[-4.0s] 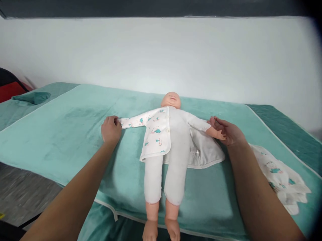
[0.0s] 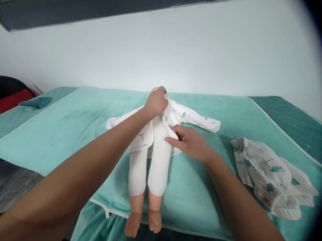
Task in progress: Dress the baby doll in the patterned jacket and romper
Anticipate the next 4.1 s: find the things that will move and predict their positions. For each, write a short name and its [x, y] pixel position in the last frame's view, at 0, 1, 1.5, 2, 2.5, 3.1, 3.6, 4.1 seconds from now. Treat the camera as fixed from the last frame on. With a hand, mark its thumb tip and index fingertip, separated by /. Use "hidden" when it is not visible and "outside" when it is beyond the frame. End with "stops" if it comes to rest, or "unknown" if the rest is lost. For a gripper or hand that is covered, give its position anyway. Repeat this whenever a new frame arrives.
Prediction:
white patterned baby jacket: [162, 124] [157, 130] [152, 129] [157, 128] [156, 129] stops
left hand: [164, 102]/[169, 97] [140, 122]/[141, 121] [130, 157]/[132, 147] [139, 156]/[140, 146] [128, 152]/[133, 147] [126, 155]/[126, 158] [127, 155]/[124, 159] [122, 146]/[126, 143]
right hand: [167, 139]/[175, 139] [180, 122]/[178, 119] [160, 154]/[160, 132] [177, 155]/[180, 145] [176, 155]/[178, 161] [158, 114]/[165, 117] [156, 109]/[157, 107] [171, 134]/[171, 121]

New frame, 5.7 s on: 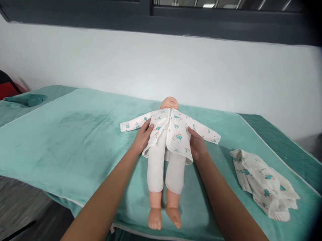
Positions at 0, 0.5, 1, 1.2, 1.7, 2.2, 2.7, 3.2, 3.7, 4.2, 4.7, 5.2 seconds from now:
baby doll: [168, 144] [167, 144] [167, 148] [167, 148] [167, 146] [168, 144] [169, 132] stops
white patterned baby jacket: [169, 132] [170, 130] [170, 131] [170, 132] [170, 121] stops
white patterned romper pants: [264, 183] [264, 183] [264, 183] [264, 183] [264, 183] [264, 183] [264, 183] [264, 180] outside outside outside outside
left hand: [153, 124]/[152, 118] [147, 143]/[147, 131] [156, 139]/[157, 141] [152, 153]/[154, 156] [153, 184]/[155, 166] [169, 209]/[179, 204] [169, 186]/[176, 179] [166, 198]/[170, 178] outside/[175, 219] outside outside outside
right hand: [187, 128]/[183, 123] [215, 134]/[215, 130] [231, 187]/[231, 175] [235, 229]/[230, 209] outside/[210, 221] [215, 231]/[217, 211] [221, 239]/[221, 220] [251, 196]/[262, 208] unknown

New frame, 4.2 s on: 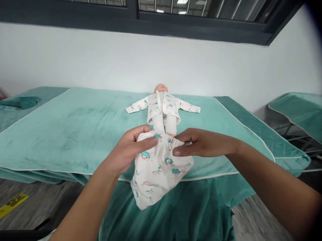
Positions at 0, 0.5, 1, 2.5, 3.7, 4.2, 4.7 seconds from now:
white patterned romper pants: [159, 166] [160, 157] [160, 153] [164, 167] [170, 139] [167, 130] [164, 129]
left hand: [156, 137]/[149, 140] [159, 150]/[159, 148] [166, 155]/[161, 159] [168, 153]/[170, 147] [173, 126]/[174, 124] [164, 112]/[166, 110] [165, 117]/[164, 115]
right hand: [177, 157]/[176, 161] [176, 134]/[172, 137] [168, 119]/[165, 124] [168, 157]/[161, 155] unknown

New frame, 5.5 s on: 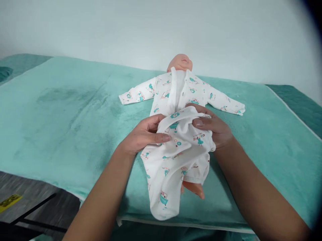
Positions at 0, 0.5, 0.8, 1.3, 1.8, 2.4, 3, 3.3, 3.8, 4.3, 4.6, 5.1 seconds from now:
white patterned romper pants: [176, 153] [174, 156] [178, 158] [174, 155] [178, 157] [181, 155] [173, 154] [181, 159] [196, 195] [186, 196] [186, 199] [176, 191]
left hand: [172, 138]/[168, 129] [168, 127]/[162, 125] [178, 143]/[173, 134] [167, 129]/[166, 126] [167, 144]/[170, 129] [165, 145]/[168, 139] [165, 141]/[169, 132] [175, 146]/[176, 137] [194, 194]/[183, 188] [180, 209]/[172, 205] [174, 220]/[166, 215] [155, 189]/[149, 180]
right hand: [192, 121]/[188, 120] [180, 138]/[177, 136] [185, 117]/[179, 123] [179, 145]/[175, 138] [179, 136]/[175, 130] [182, 134]/[177, 127] [186, 170]/[181, 158] [186, 148]/[179, 139] [186, 168]/[179, 159] [180, 174]/[178, 168] [182, 182]/[181, 170] [173, 175]/[189, 162]

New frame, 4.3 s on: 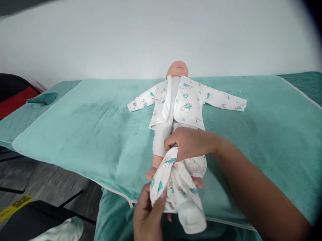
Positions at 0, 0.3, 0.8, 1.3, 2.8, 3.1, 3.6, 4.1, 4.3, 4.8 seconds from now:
white patterned romper pants: [179, 182] [177, 183] [171, 178] [167, 171] [172, 149] [172, 147] [173, 149] [176, 151] stops
left hand: [170, 188]/[168, 188] [164, 195]/[160, 194] [152, 175]/[151, 170] unknown
right hand: [172, 163]/[172, 159] [173, 169]/[174, 160] [167, 164]/[180, 153] [163, 159]/[174, 152] [174, 132]/[179, 134] [173, 134]/[177, 135] [167, 131]/[169, 132] [179, 118]/[182, 115] [181, 113]/[183, 116] [236, 116]/[244, 122]

